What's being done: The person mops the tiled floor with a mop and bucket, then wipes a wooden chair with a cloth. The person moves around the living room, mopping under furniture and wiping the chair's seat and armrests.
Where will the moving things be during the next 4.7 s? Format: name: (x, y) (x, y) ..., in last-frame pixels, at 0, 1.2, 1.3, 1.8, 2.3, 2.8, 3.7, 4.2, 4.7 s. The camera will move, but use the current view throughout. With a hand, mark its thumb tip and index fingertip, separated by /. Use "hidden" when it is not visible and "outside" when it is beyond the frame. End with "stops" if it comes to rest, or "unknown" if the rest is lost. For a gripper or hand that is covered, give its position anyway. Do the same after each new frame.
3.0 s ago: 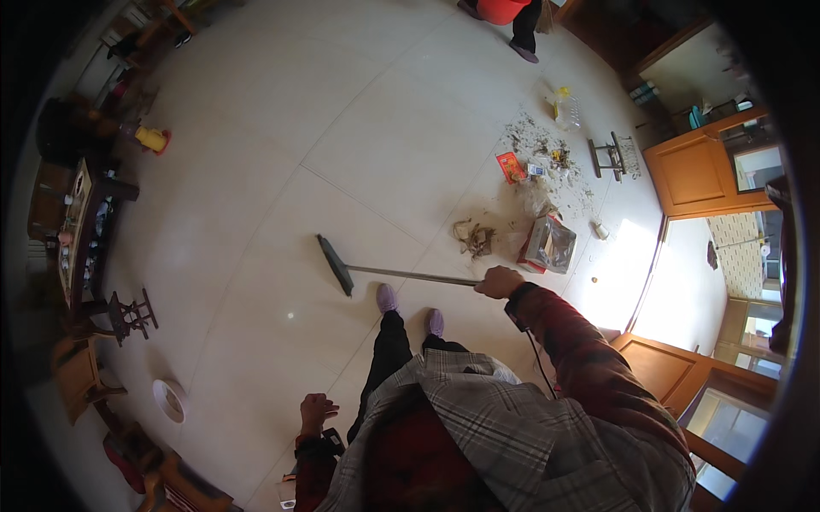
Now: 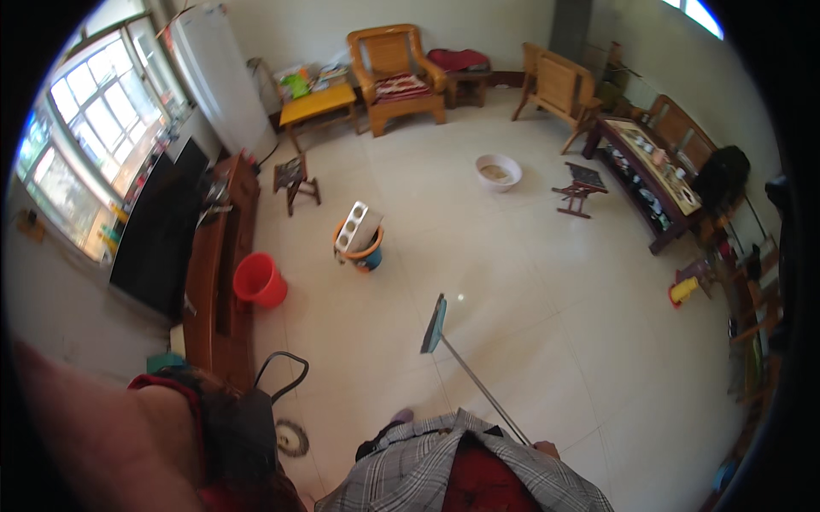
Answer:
broom with dark bristles and metal handle: (471, 375) (249, 439) (218, 432) (182, 480) (187, 490) (199, 478) hidden hidden hidden
right hand: (525, 449)/(528, 452) (248, 438)/(244, 437) (226, 459)/(219, 458) (306, 384)/(309, 380) (333, 408)/(342, 406) (309, 446)/(319, 446) (291, 486)/(296, 484) (350, 481)/(356, 476) (384, 394)/(384, 395)

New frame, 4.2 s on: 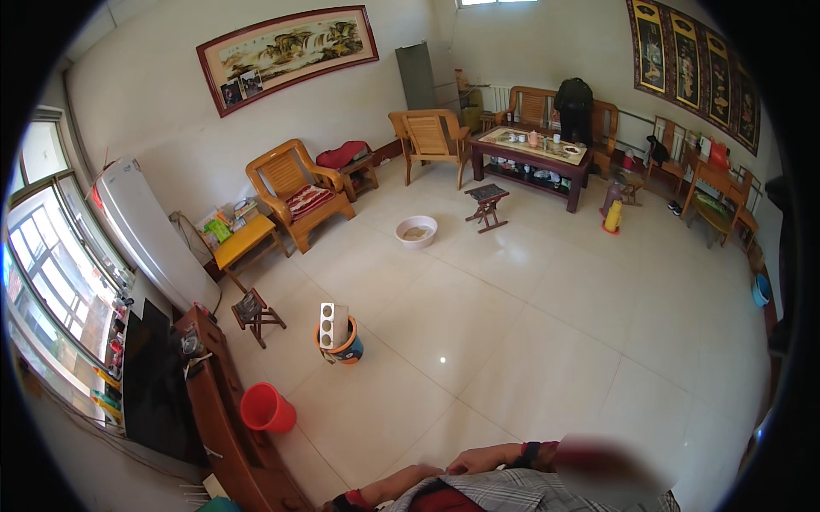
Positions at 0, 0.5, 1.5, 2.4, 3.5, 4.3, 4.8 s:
left hand: (437, 482)/(446, 480) (405, 379)/(418, 385) (421, 206)/(412, 211) (386, 170)/(394, 174) (397, 143)/(400, 147) (364, 135)/(366, 135) (375, 150)/(380, 147)
right hand: (456, 485)/(457, 482) (434, 402)/(434, 406) (435, 255)/(441, 261) (414, 202)/(418, 207) (412, 173)/(416, 177) (383, 132)/(379, 134) (386, 145)/(384, 146)

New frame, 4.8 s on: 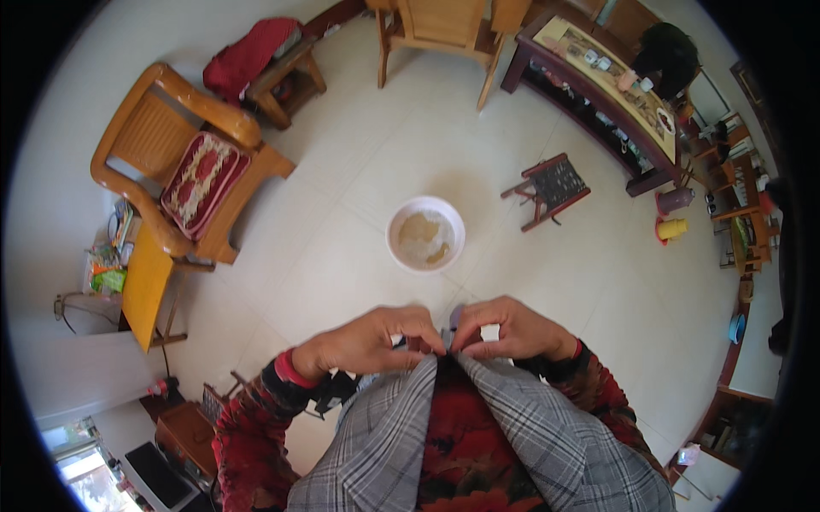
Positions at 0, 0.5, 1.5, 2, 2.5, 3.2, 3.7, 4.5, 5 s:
left hand: (413, 364)/(438, 351) (474, 326)/(484, 325) (402, 308)/(410, 302) (268, 249)/(264, 246) (283, 179)/(280, 183) (278, 124)/(274, 124) (369, 143)/(368, 142) (396, 265)/(403, 265) (499, 498)/(500, 492)
right hand: (467, 358)/(456, 350) (501, 329)/(493, 325) (482, 273)/(483, 277) (431, 254)/(439, 266) (432, 230)/(437, 243) (364, 237)/(363, 246) (246, 306)/(241, 303) (289, 430)/(286, 424) (318, 471)/(316, 466)

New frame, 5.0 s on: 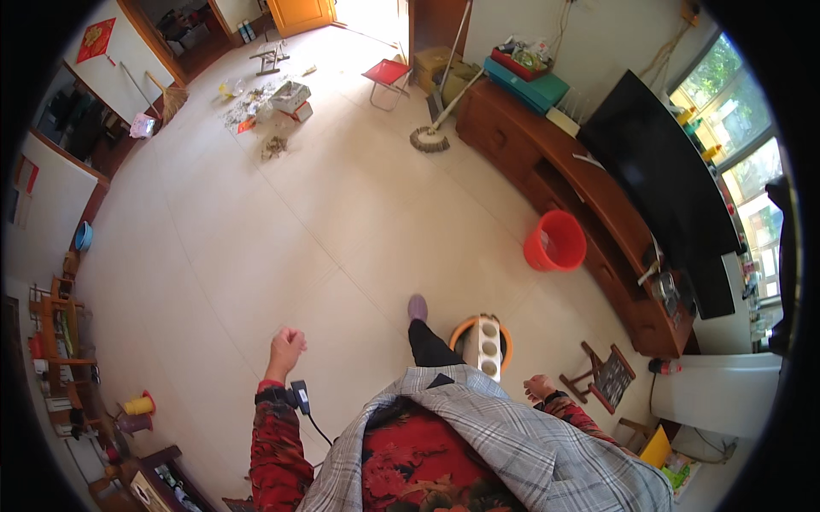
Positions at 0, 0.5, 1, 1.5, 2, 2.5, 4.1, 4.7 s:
spin mop with round white head: (452, 105) (452, 105) (452, 105) (472, 118) (466, 120) hidden outside outside
left hand: (300, 339)/(300, 344) (322, 338)/(316, 340) (297, 160)/(297, 164) (396, 168)/(398, 175) (433, 166)/(438, 174) (509, 234)/(513, 235) (456, 492)/(454, 487) outside
right hand: (524, 382)/(524, 388) (476, 157)/(479, 164) (474, 76)/(479, 81) (510, 60)/(510, 59) (502, 64)/(502, 60) (405, 38)/(399, 34) unknown

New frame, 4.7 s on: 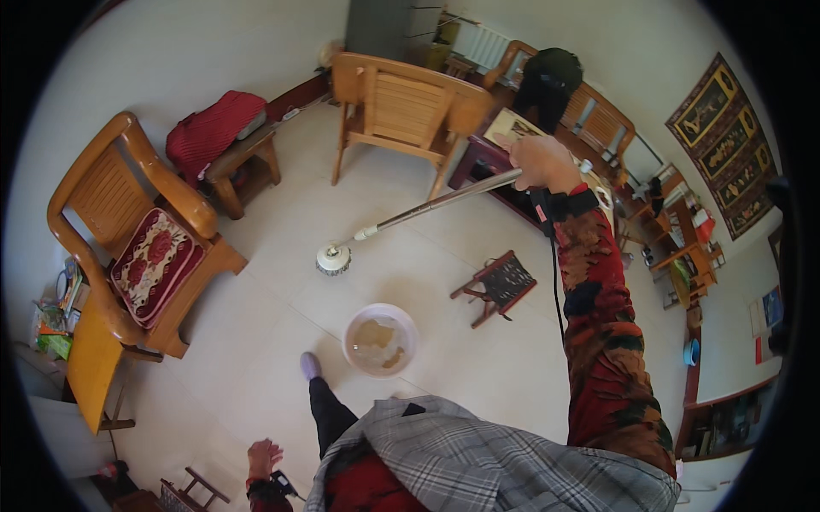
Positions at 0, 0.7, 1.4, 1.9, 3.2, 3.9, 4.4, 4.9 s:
spin mop with round white head: (416, 211) (289, 218) (319, 242) (290, 197) (321, 190) (319, 196) (308, 193) (300, 195)
left hand: (267, 441)/(268, 443) (316, 222)/(328, 242) (354, 275)/(352, 268) (317, 209)/(316, 214) (351, 191)/(354, 195) (355, 198)/(356, 203) (337, 191)/(338, 197) (337, 180)/(332, 189)
right hand: (529, 184)/(526, 168) (351, 183)/(353, 183) (390, 237)/(395, 242) (344, 201)/(339, 191) (389, 174)/(385, 169) (389, 164)/(385, 161) (381, 166)/(365, 160) (393, 141)/(379, 140)

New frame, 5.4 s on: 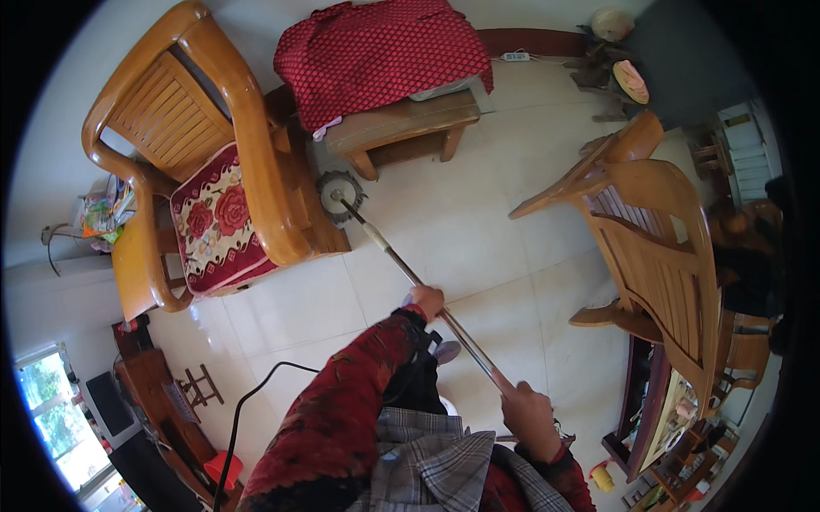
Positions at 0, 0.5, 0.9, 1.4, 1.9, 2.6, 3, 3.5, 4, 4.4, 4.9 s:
spin mop with round white head: (410, 274) (486, 306) (440, 306) (491, 333) (545, 400) (509, 316) (533, 238) (514, 156) (509, 184) (531, 234) (529, 117)
left hand: (435, 312)/(429, 303) (517, 351)/(505, 346) (464, 324)/(459, 332) (501, 386)/(490, 386) (543, 453)/(530, 451) (512, 353)/(504, 358) (542, 286)/(535, 291) (516, 186)/(508, 194) (489, 270)/(495, 257) (534, 323)/(517, 331) (526, 159)/(522, 167)
right hand: (507, 398)/(498, 372) (544, 480)/(549, 453) (520, 441)/(516, 417) (505, 491)/(516, 471) outside (527, 471)/(531, 452) (570, 394)/(569, 376) (556, 264)/(554, 254) (526, 316)/(528, 306) (542, 394)/(552, 372) (547, 190)/(553, 180)

